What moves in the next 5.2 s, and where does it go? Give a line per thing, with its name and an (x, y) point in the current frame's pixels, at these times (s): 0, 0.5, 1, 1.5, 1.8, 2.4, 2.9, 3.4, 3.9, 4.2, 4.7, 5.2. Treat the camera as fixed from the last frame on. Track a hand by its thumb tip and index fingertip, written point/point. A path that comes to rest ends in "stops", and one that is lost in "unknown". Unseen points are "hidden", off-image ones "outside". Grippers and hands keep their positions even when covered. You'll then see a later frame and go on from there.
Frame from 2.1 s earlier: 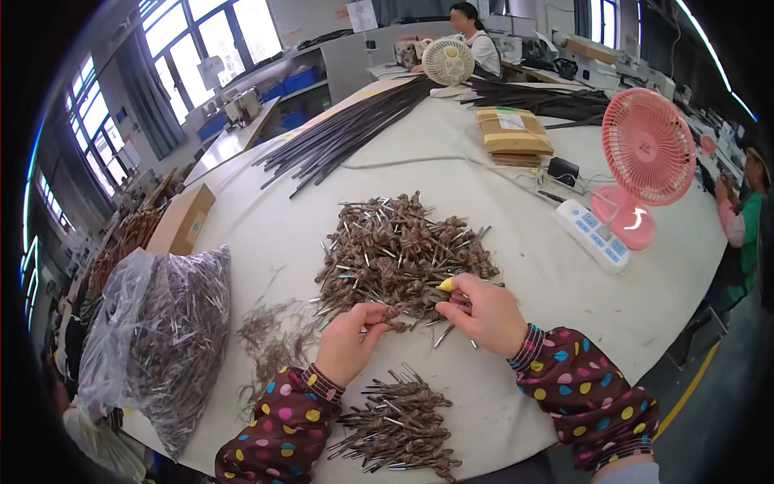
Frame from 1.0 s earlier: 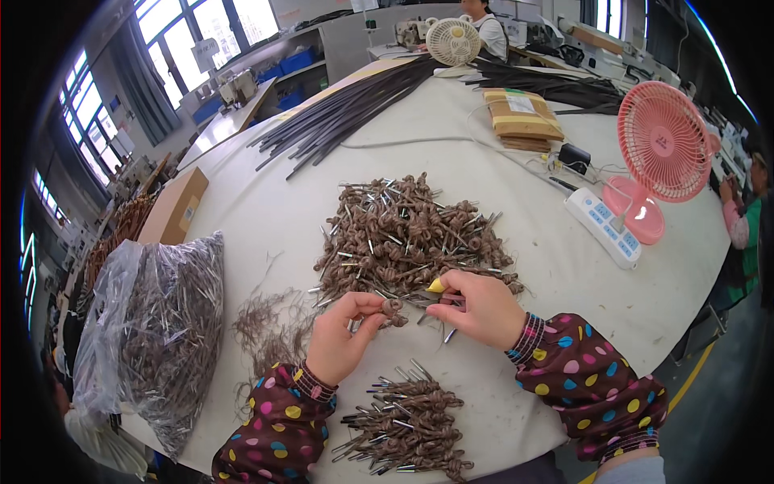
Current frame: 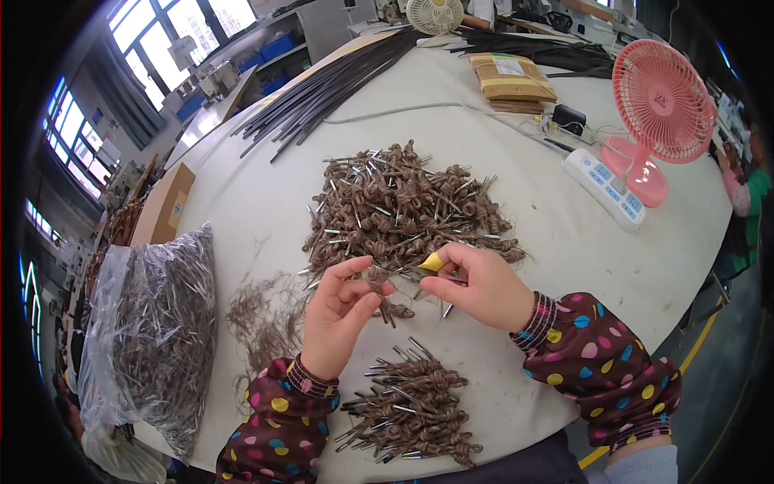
small metal thread snips: (426, 273) (438, 281) (449, 282) (459, 267) (457, 272) (455, 280) (461, 268) (445, 294) (441, 291) (434, 295) (403, 297) (417, 280)
knotted brown cord with metal tips: (377, 280) (399, 307) (398, 295) (416, 283) (416, 293) (412, 296) (423, 276) (398, 285) (392, 287) (393, 302) (396, 308) (388, 302)
left hand: (376, 297)/(368, 267) (395, 318)/(390, 292) (396, 309)/(397, 283) (356, 290)/(350, 271) (389, 304)/(404, 280) (382, 306)/(383, 301) (398, 311)/(383, 274) (379, 295)/(375, 283) (372, 291)/(370, 283) (375, 296)/(371, 285) (383, 306)/(384, 296) (370, 293)/(366, 286)
right hand: (422, 290)/(436, 275) (419, 296)/(413, 300) (424, 291)/(425, 282) (437, 281)/(437, 286) (437, 286)/(435, 291) (434, 295)/(437, 290) (441, 274)/(449, 270) (423, 303)/(429, 290) (417, 304)/(413, 294) (418, 300)/(432, 268) (412, 308)/(434, 294) (412, 304)/(429, 279)

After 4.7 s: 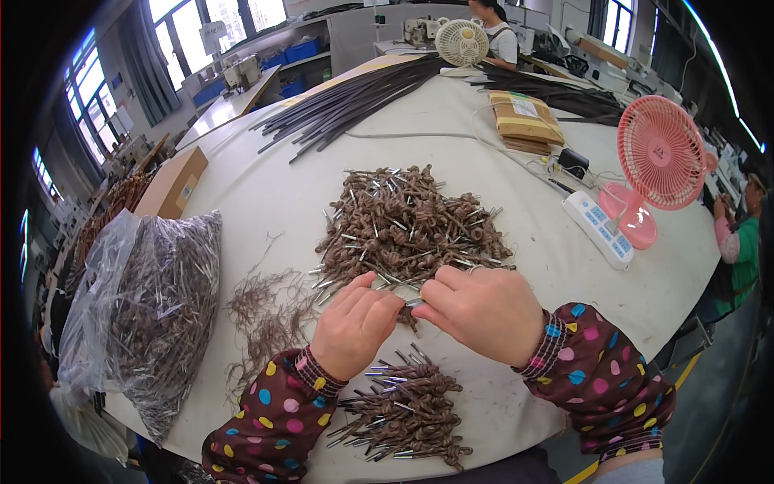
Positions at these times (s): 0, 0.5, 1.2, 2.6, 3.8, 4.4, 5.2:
small metal thread snips: (416, 302) (428, 290) (431, 299) (433, 306) (441, 303) (437, 301) (431, 305)
knotted brown cord with metal tips: (405, 313) (399, 307) (410, 293) (415, 298) (406, 315) (405, 314) (410, 323)
left hand: (392, 311)/(397, 300) (383, 298)/(382, 290) (395, 304)/(396, 278) (401, 307)/(404, 288) (391, 308)/(393, 301) (388, 306)/(394, 298) (399, 316)/(398, 308)
right hand: (422, 313)/(444, 303) (422, 310)/(438, 291) (421, 309)/(428, 302) (437, 310)/(447, 299) (422, 317)/(433, 303) (427, 317)/(444, 298) (419, 317)/(442, 301)

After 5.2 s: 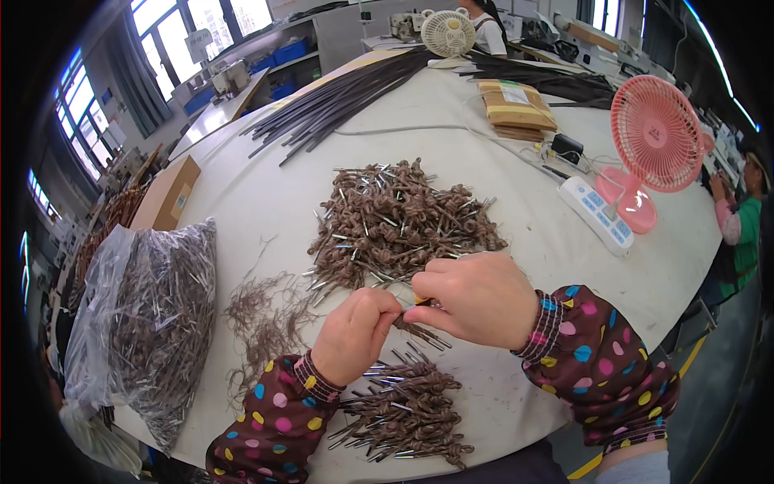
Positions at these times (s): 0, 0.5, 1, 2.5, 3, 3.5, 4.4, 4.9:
small metal thread snips: (423, 302) (422, 300) (434, 304) (428, 303) (413, 307) (424, 326) (433, 306) (428, 295)
knotted brown cord with metal tips: (404, 322) (391, 319) (405, 295) (404, 312) (407, 314) (398, 317) (411, 313) (411, 314)
left hand: (393, 314)/(391, 307) (380, 305)/(378, 298) (396, 306)/(399, 278) (390, 310)/(389, 304) (393, 318)/(396, 312) (386, 299)/(385, 298) (396, 319)/(407, 304) (393, 316)/(396, 309)
right hand: (412, 315)/(435, 298) (409, 324)/(424, 298) (409, 317)/(420, 279) (423, 310)/(442, 291) (427, 317)/(440, 312) (417, 337)/(417, 307) (415, 312)/(424, 312) (422, 306)/(420, 323)

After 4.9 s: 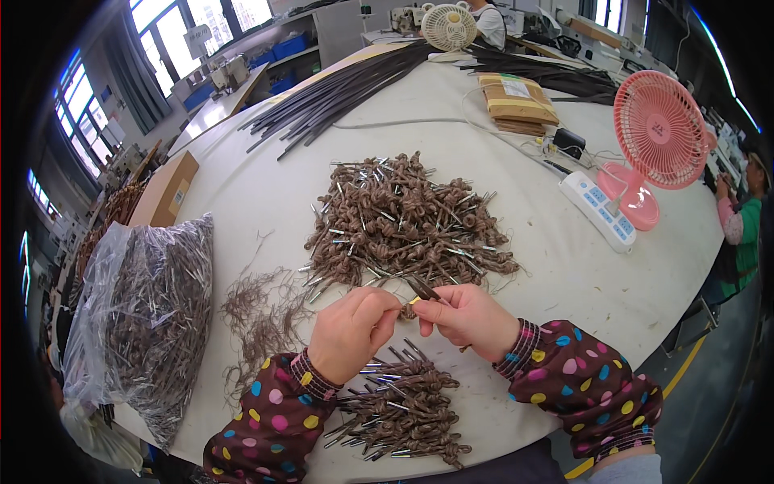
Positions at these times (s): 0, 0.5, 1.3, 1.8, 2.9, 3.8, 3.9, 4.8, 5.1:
small metal thread snips: (426, 292) (416, 306) (444, 289) (429, 376) (435, 317) (450, 284) (450, 285) (455, 303) (452, 304)
knotted brown cord with metal tips: (408, 311) (404, 312) (419, 304) (420, 384) hidden hidden hidden hidden hidden
knotted brown cord with metal tips: hidden hidden (396, 313) hidden (410, 317) (417, 291) (417, 292) (415, 303) (414, 306)
left hand: (389, 313)/(392, 305) (386, 314)/(389, 307) (368, 298)/(365, 293) (390, 325)/(406, 307) (398, 319)/(400, 302) (358, 289)/(360, 282) (366, 292)/(364, 280) (357, 296)/(357, 280) (391, 313)/(399, 292)
right hand: (419, 303)/(417, 320) (420, 319)/(441, 303) (426, 309)/(428, 305) (420, 396)/(423, 372) (422, 328)/(430, 314) (437, 303)/(437, 306) (437, 303)/(436, 306) (433, 312)/(432, 307) (432, 313)/(431, 310)

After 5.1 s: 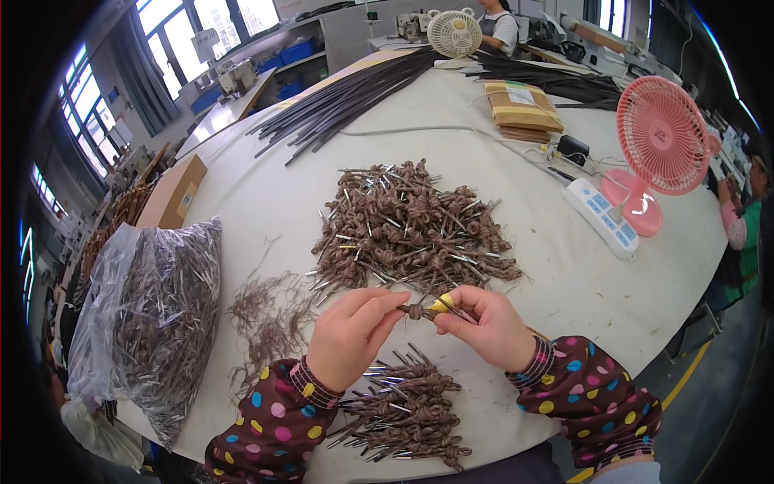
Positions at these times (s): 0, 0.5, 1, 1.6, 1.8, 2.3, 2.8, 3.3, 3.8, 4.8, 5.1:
small metal thread snips: (455, 310) (441, 305) (441, 302) (412, 311) (413, 312) (439, 297) (434, 294) (434, 302) (418, 304) (430, 305) (437, 302)
knotted brown cord with metal tips: (417, 311) (406, 306) (403, 314) (404, 321) (402, 321) (407, 287) (408, 303) (399, 311) (402, 311) (395, 291) (398, 296)
left hand: (395, 318)/(403, 297) (393, 307)/(390, 294) (386, 308)/(387, 302) (384, 319)/(393, 311) (384, 315)/(391, 308) (388, 300)/(378, 279) (381, 304)/(391, 294) (384, 303)/(386, 296) (387, 305)/(389, 301) (382, 292)/(384, 279) (393, 311)/(391, 305)
right hand: (435, 318)/(435, 315) (427, 318)/(419, 318) (426, 314)/(448, 291) (425, 324)/(441, 307) (425, 324)/(440, 306) (418, 310)/(422, 289) (424, 310)/(419, 314) (421, 313)/(432, 298) (415, 313)/(438, 301) (407, 326)/(410, 289) (417, 313)/(423, 281)

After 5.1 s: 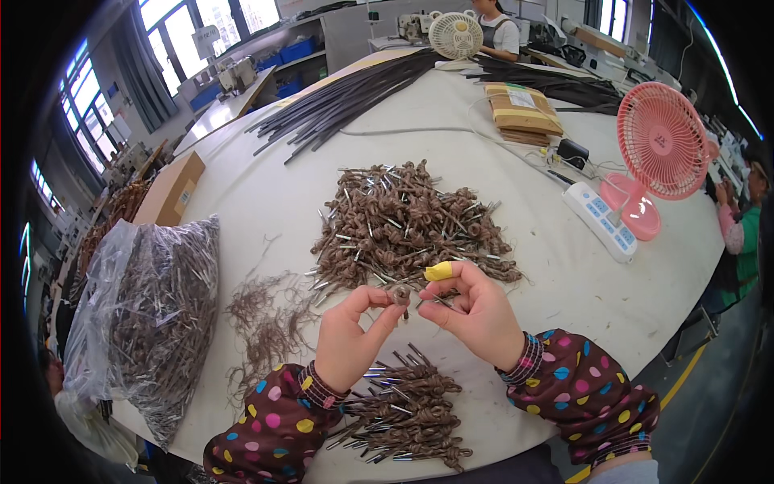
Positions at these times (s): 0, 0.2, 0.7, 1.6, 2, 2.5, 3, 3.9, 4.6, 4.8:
small metal thread snips: (440, 301) (434, 297) (439, 290) (446, 287) (449, 291) (443, 289) (424, 309) (430, 318) (443, 298) (445, 296)
knotted brown cord with metal tips: (400, 295) (414, 308) (419, 310) (420, 309) (423, 302) (413, 307) (407, 309) (404, 313) (416, 310) (414, 313)
left hand: (396, 310)/(394, 304) (400, 313)/(398, 308) (380, 300)/(382, 293) (403, 319)/(402, 313) (392, 310)/(392, 292) (394, 310)/(396, 306) (394, 314)/(391, 308) (393, 311)/(390, 302) (399, 316)/(403, 309) (397, 316)/(399, 310)
right hand: (420, 313)/(426, 281) (422, 308)/(422, 294) (425, 308)/(421, 308) (426, 296)/(431, 312) (428, 299)/(435, 300) (426, 304)/(424, 310) (422, 320)/(444, 307) (417, 332)/(424, 299) (423, 306)/(427, 307) (423, 303)/(424, 320)

